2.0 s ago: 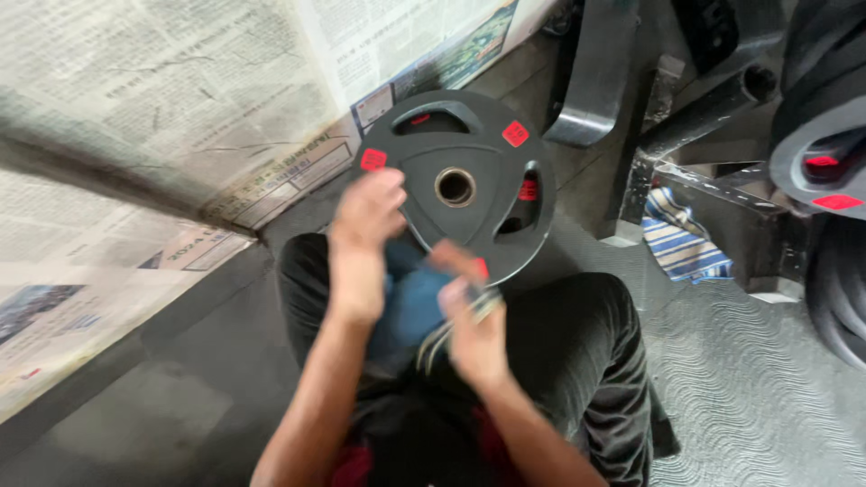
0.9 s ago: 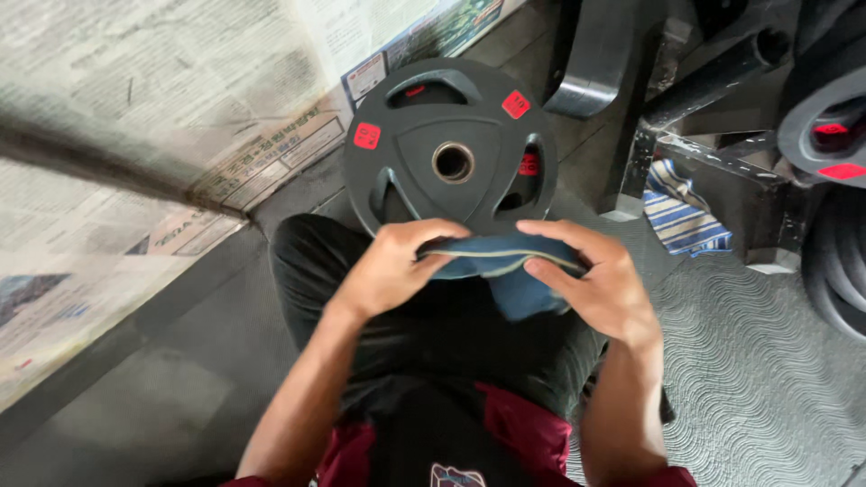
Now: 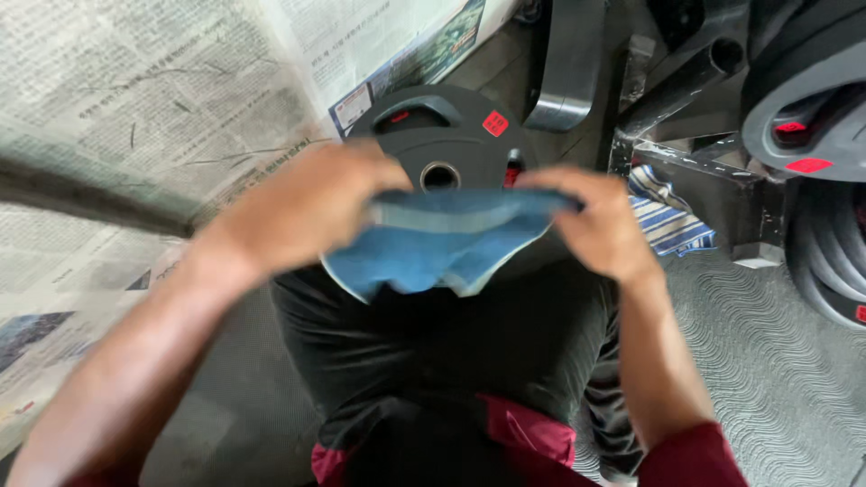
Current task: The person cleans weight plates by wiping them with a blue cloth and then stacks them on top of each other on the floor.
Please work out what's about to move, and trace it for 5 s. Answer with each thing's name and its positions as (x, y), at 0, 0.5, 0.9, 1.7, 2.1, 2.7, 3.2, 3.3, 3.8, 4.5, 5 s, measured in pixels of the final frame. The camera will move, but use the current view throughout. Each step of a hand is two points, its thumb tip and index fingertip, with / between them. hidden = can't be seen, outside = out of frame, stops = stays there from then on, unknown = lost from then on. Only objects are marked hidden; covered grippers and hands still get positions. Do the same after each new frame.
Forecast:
blue cloth: (440, 241) (463, 100) (430, 178) (427, 218) (425, 217) (432, 224) (430, 174) (433, 179) (408, 293) (464, 270) (476, 274)
left hand: (367, 206)/(410, 198) (338, 125)/(374, 108) (355, 250)/(369, 249) (351, 177)/(347, 171) (346, 183)/(346, 166) (336, 196)/(332, 191) (344, 210)/(346, 202) (344, 224)/(346, 216) (384, 209)/(351, 172) (463, 266)/(475, 246) (430, 319)/(422, 322)
right hand: (560, 210)/(522, 183) (601, 123)/(598, 110) (518, 249)/(517, 243) (513, 186)/(517, 182) (501, 176)/(511, 165) (533, 199)/(531, 183) (523, 208)/(521, 207) (520, 228)/(517, 223) (494, 293)/(477, 294) (495, 263)/(509, 185) (516, 248)/(533, 196)

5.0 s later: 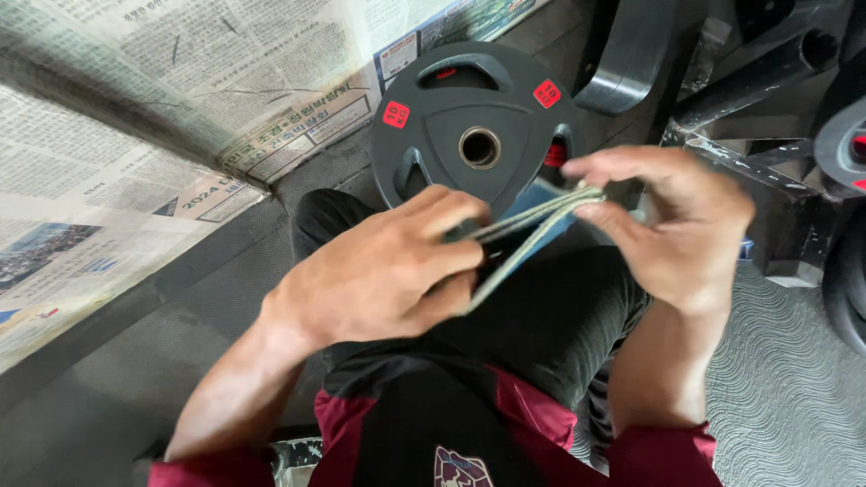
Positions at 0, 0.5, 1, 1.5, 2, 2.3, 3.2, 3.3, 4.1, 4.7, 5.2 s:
blue cloth: (528, 237) (542, 277) (533, 273) (478, 230) (499, 148) (497, 146) (468, 129) (507, 122) (547, 147) (548, 145) (493, 219)
left hand: (472, 276)/(464, 277) (536, 366)/(540, 354) (527, 387)/(471, 357) (444, 215)/(442, 161) (431, 204)/(444, 191) (393, 131)/(367, 105) (385, 124)/(375, 116) (383, 124)/(372, 116) (384, 131)/(374, 122) (388, 128)/(375, 123) (387, 125)/(375, 121)
right hand: (572, 215)/(604, 160) (534, 209)/(527, 182) (537, 219)/(524, 191) (549, 204)/(546, 195) (544, 213)/(544, 185) (459, 156)/(476, 113) (438, 140)/(434, 111) (475, 121)/(475, 102) (532, 147)/(534, 131) (537, 133)/(537, 122) (474, 218)/(475, 205)

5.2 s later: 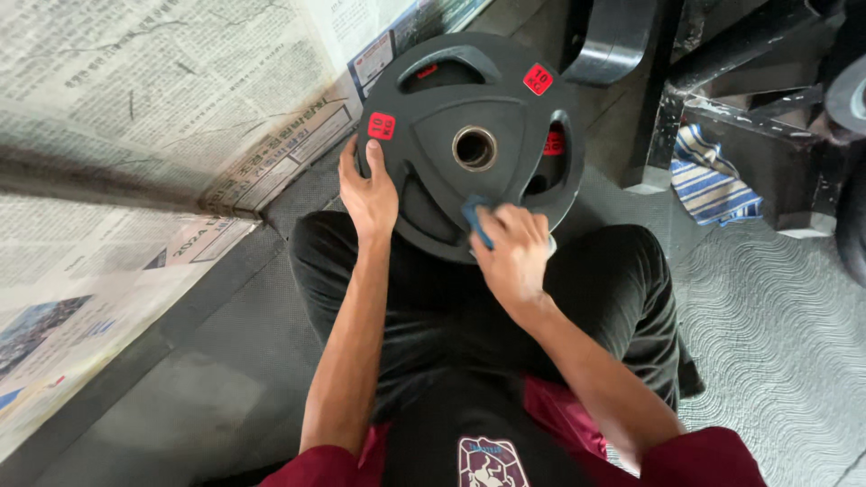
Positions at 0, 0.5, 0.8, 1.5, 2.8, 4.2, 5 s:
blue cloth: (498, 227) (485, 227) (444, 150) (487, 97) (466, 61) (400, 118) (430, 160)
left hand: (373, 144)/(359, 140) (370, 145)/(356, 140) (372, 143)/(358, 136) (371, 145)/(356, 136) (366, 138)/(353, 136) (334, 176)/(351, 170) (343, 130)/(345, 130)
right hand: (477, 229)/(477, 215) (468, 230)/(463, 208) (413, 143)/(410, 129) (457, 89)/(462, 62) (440, 66)/(435, 31) (329, 149)/(350, 159) (414, 169)/(405, 155)

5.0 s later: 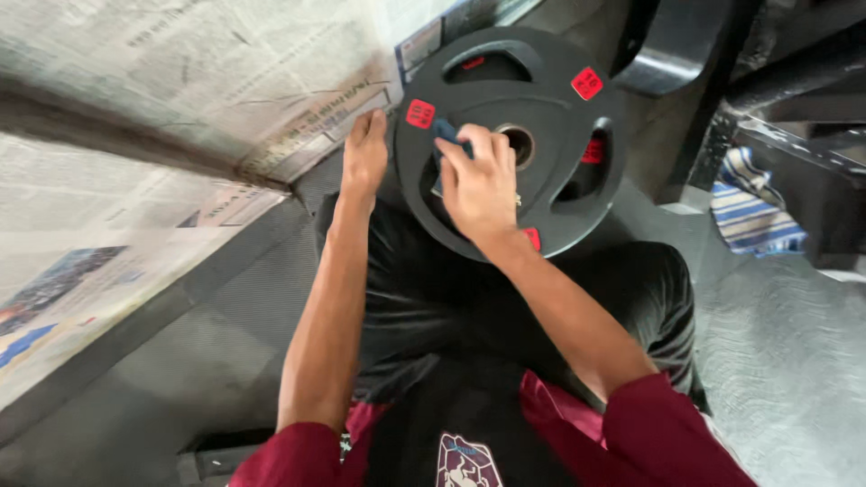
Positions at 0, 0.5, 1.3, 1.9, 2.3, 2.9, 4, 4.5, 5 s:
blue cloth: (463, 152) (464, 206) (620, 171) (591, 184) (609, 139) (595, 191) (558, 263) (617, 205) (614, 334)
black 10 kg weight plate with red labels: (511, 145) (511, 145) (511, 145) (511, 145) (511, 145) (511, 145) (511, 145) (509, 145) (513, 257)
left hand: (379, 110)/(381, 111) (411, 97)/(415, 100) (411, 89)/(412, 92) (415, 88)/(409, 94) (413, 88)/(406, 95) (419, 88)/(411, 97) (544, 312)/(539, 247) (458, 227)/(459, 227) (452, 357)/(455, 355)
right hand: (446, 158)/(439, 143) (431, 195)/(430, 197) (601, 156)/(608, 161) (577, 188)/(590, 165) (599, 131)/(608, 118) (588, 190)/(593, 179) (608, 231)/(588, 224) (589, 223)/(586, 200) (609, 355)/(595, 324)

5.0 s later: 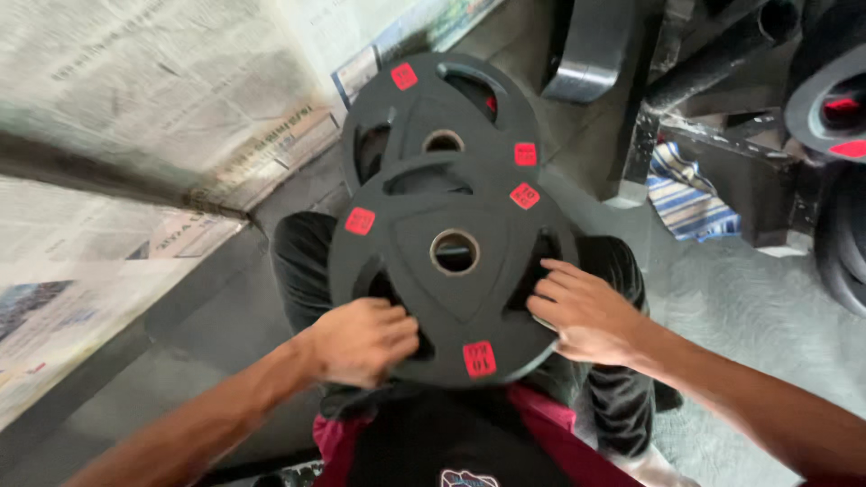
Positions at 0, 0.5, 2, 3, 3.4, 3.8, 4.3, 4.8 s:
blue cloth: (558, 318) (632, 199) (538, 228) (460, 119) (474, 100) (422, 254) (470, 191) (449, 226)
black 10 kg weight plate with red labels: (455, 254) (476, 205) (447, 166) stops
left hand: (397, 351)/(401, 350) (398, 239)/(358, 188) (357, 148)/(337, 143) (344, 149)/(341, 145) (346, 153)/(342, 149) (366, 166)/(362, 146) (486, 250)/(458, 191) (456, 222)/(458, 221)
right hand: (557, 340)/(537, 310) (583, 229)/(601, 167) (523, 215)/(537, 212) (458, 162)/(456, 109) (466, 138)/(476, 86) (415, 275)/(416, 256) (483, 175)/(462, 184) (470, 170)/(457, 139)

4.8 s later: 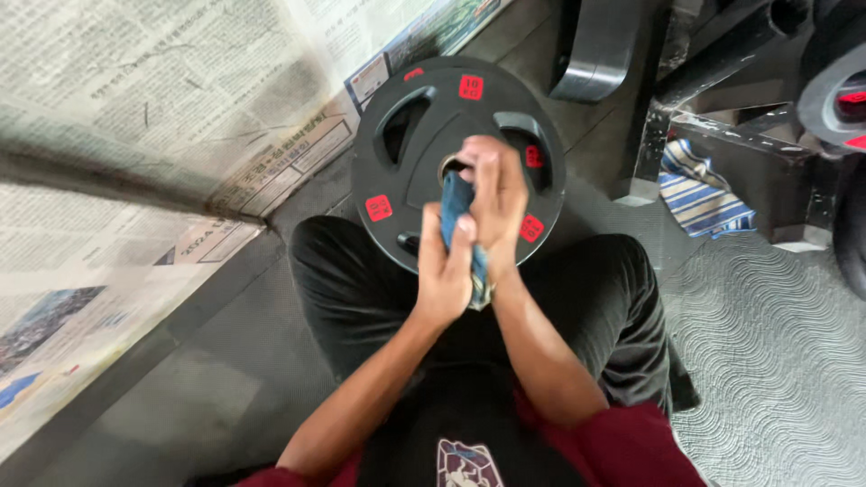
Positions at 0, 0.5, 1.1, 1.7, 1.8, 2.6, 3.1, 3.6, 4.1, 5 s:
blue cloth: (460, 230) (399, 256) (492, 183) (432, 282) (426, 283) (526, 199) (525, 206) (525, 181) (442, 137) (438, 197)
left hand: (467, 226)/(468, 225) (324, 157)/(396, 175) (494, 303)/(474, 237) (440, 238)/(433, 214) (440, 246)/(421, 219) (378, 158)/(336, 135) (387, 156)/(344, 143) (387, 159)/(350, 148) (384, 158)/(346, 149) (383, 157)/(353, 152)
right hand: (479, 176)/(466, 145) (421, 249)/(413, 237) (502, 152)/(518, 159) (407, 299)/(428, 274) (399, 302)/(417, 281) (497, 241)/(514, 201) (497, 250)/(512, 210) (513, 231)/(512, 188) (438, 180)/(426, 143) (448, 240)/(416, 209)

